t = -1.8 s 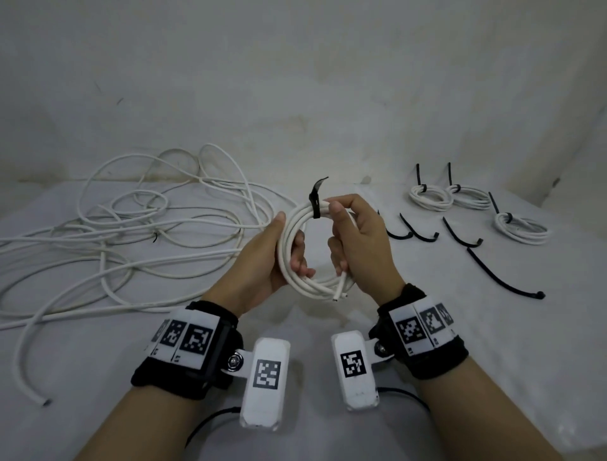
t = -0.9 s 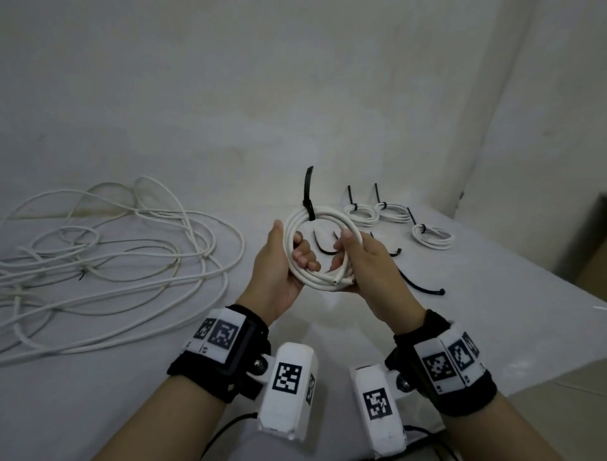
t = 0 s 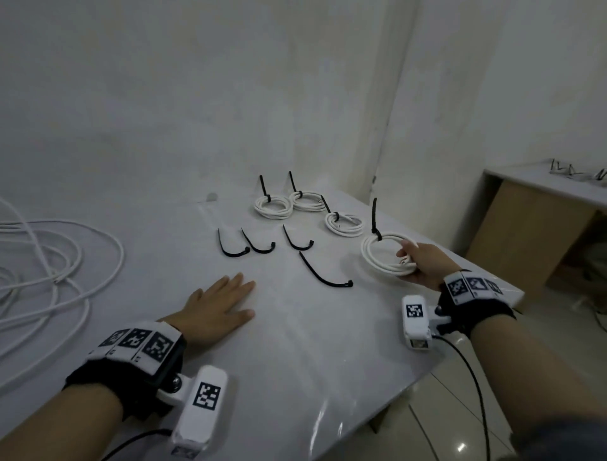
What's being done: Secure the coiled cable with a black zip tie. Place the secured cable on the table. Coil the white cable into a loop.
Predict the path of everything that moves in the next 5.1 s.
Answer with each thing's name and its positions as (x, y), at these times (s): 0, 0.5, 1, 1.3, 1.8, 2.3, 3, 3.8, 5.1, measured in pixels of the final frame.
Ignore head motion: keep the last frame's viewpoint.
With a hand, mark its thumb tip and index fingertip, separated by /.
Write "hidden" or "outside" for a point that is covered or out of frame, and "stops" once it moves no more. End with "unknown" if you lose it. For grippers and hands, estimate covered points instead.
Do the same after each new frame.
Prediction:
white cable: (62, 302) (62, 302) (62, 302) (62, 302) (62, 302) outside (32, 160) (52, 280) outside
left hand: (251, 309)/(251, 278) (261, 309)/(257, 279) (256, 308)/(256, 278) (228, 295)/(235, 285) outside outside outside (5, 242)/(22, 280) outside
right hand: (402, 240)/(399, 257) (395, 246)/(409, 256) (401, 225)/(410, 234) (311, 212)/(319, 222) outside outside (132, 171)/(128, 171) outside (81, 275)/(52, 272)

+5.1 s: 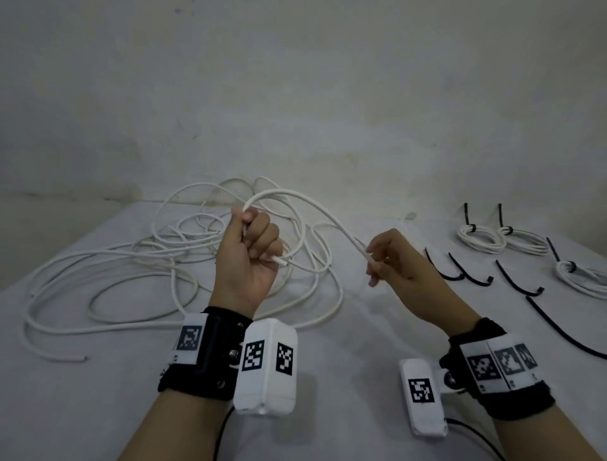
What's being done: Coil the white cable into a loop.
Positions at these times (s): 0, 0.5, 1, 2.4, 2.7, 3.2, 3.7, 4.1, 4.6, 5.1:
white cable: (289, 223) (274, 250) (311, 264) (280, 248) (293, 258) (326, 287) (338, 275) (344, 276) (350, 270) (389, 242)
left hand: (239, 204)/(249, 222) (235, 216)/(248, 230) (302, 229)/(310, 257) (250, 211)/(264, 228) (266, 215)/(281, 233) (329, 245)/(331, 275) (296, 219)/(314, 263) (311, 223)/(319, 263) (332, 231)/(354, 263) (317, 306)/(327, 311)
right hand: (373, 262)/(368, 255) (333, 291)/(297, 289) (309, 242)/(314, 242) (325, 286)/(307, 284) (320, 302)/(311, 291) (326, 270)/(335, 258) (352, 230)/(334, 229) (355, 241)/(343, 255) (363, 220)/(390, 249) (422, 201)/(436, 236)

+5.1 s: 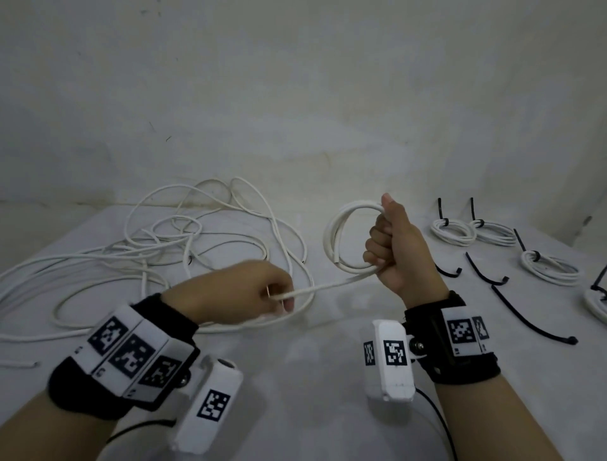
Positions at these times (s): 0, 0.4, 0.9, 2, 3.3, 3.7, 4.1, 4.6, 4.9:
white cable: (353, 238) (338, 242) (341, 240) (300, 261) (320, 249) (328, 250) (342, 237) (333, 243) (316, 257)
left hand: (282, 302)/(292, 307) (263, 230)/(266, 224) (264, 213)/(248, 192) (313, 226)/(307, 239) (296, 218)/(309, 221) (286, 218)/(294, 228) (275, 245)/(288, 268) (253, 211)/(274, 217) (278, 210)/(283, 216)
right hand: (381, 197)/(395, 230) (369, 199)/(378, 238) (378, 203)/(379, 240) (313, 223)/(324, 218) (346, 217)/(328, 236) (362, 208)/(352, 237) (385, 204)/(372, 233) (375, 203)/(361, 233) (349, 210)/(339, 242)

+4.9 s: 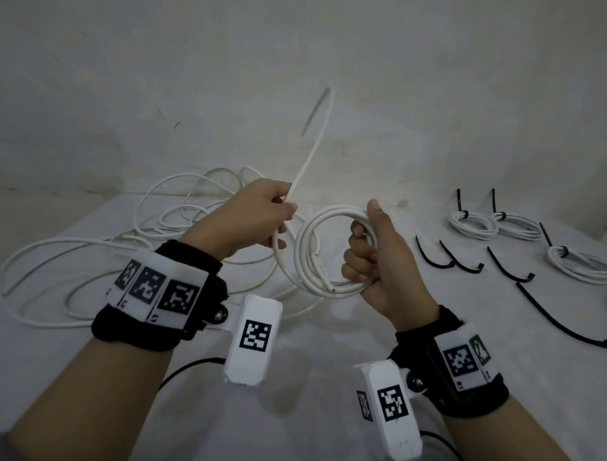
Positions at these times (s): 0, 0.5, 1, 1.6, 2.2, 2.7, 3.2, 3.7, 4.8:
white cable: (334, 251) (321, 261) (316, 267) (312, 266) (293, 241) (293, 242) (326, 229) (341, 224) (324, 242)
left hand: (293, 200)/(298, 207) (291, 218)/(292, 202) (308, 221)/(318, 216) (303, 222)/(315, 228) (270, 199)/(285, 201) (269, 201)/(276, 208) (304, 257)/(319, 280) (313, 253)/(313, 238) (293, 202)/(320, 202)
right hand: (371, 201)/(360, 235) (354, 213)/(343, 245) (347, 219)/(334, 252) (319, 228)/(334, 198) (332, 222)/(313, 216) (323, 200)/(310, 241) (374, 184)/(364, 232) (396, 190)/(379, 234) (368, 203)/(354, 246)

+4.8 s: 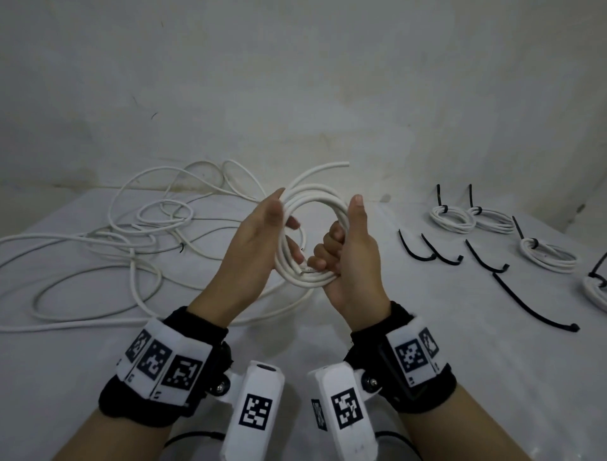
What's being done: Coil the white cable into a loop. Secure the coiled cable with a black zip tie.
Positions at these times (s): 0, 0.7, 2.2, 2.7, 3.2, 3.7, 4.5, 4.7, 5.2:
white cable: (313, 235) (299, 244) (302, 247) (304, 238) (347, 254) (409, 285) (400, 302) (394, 297) (372, 305)
black zip tie: (529, 310) (529, 310) (529, 310) (529, 310) (529, 310) (529, 310) (428, 226) (401, 236) (386, 262)
left hand: (282, 194)/(309, 195) (290, 210)/(295, 212) (287, 211)/(295, 230) (279, 205)/(297, 205) (331, 218)/(344, 200) (394, 242)/(414, 240) (380, 263)/(403, 260) (375, 257)/(395, 255) (372, 274)/(402, 263)
right hand: (356, 196)/(344, 238) (311, 229)/(313, 221) (316, 212)/(311, 224) (319, 214)/(313, 206) (362, 233)/(354, 214) (491, 247)/(490, 261) (430, 242)/(429, 248) (395, 238)/(395, 256) (377, 264)/(366, 270)

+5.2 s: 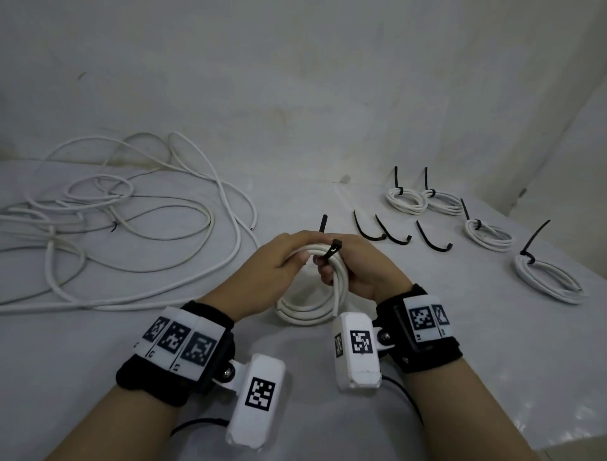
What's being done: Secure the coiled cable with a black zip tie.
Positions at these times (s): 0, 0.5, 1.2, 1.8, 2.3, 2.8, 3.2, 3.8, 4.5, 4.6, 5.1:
white cable: (311, 284) (296, 286) (298, 277) (298, 289) (299, 289) (296, 290) (297, 296) (308, 297) (294, 257) (299, 252) (312, 240)
black zip tie: (327, 240) (320, 234) (306, 236) (310, 245) (309, 251) (317, 248) (324, 248) (330, 237) (288, 197) (296, 191) (314, 181)
left hand: (310, 252)/(337, 241) (322, 249)/(324, 250) (298, 229)/(312, 230) (306, 238)/(316, 244) (308, 240)/(315, 243) (318, 250)/(310, 227) (321, 257)/(313, 256) (319, 250)/(317, 254) (283, 205)/(288, 220) (284, 205)/(293, 219) (288, 207)/(299, 227)
right hand: (321, 243)/(308, 249) (308, 250)/(297, 253) (314, 229)/(315, 222) (316, 232)/(312, 222) (315, 224)/(319, 226) (324, 215)/(329, 220) (332, 210)/(337, 216) (330, 213)/(341, 225) (310, 216)/(297, 226) (318, 210)/(304, 220) (342, 196)/(322, 217)

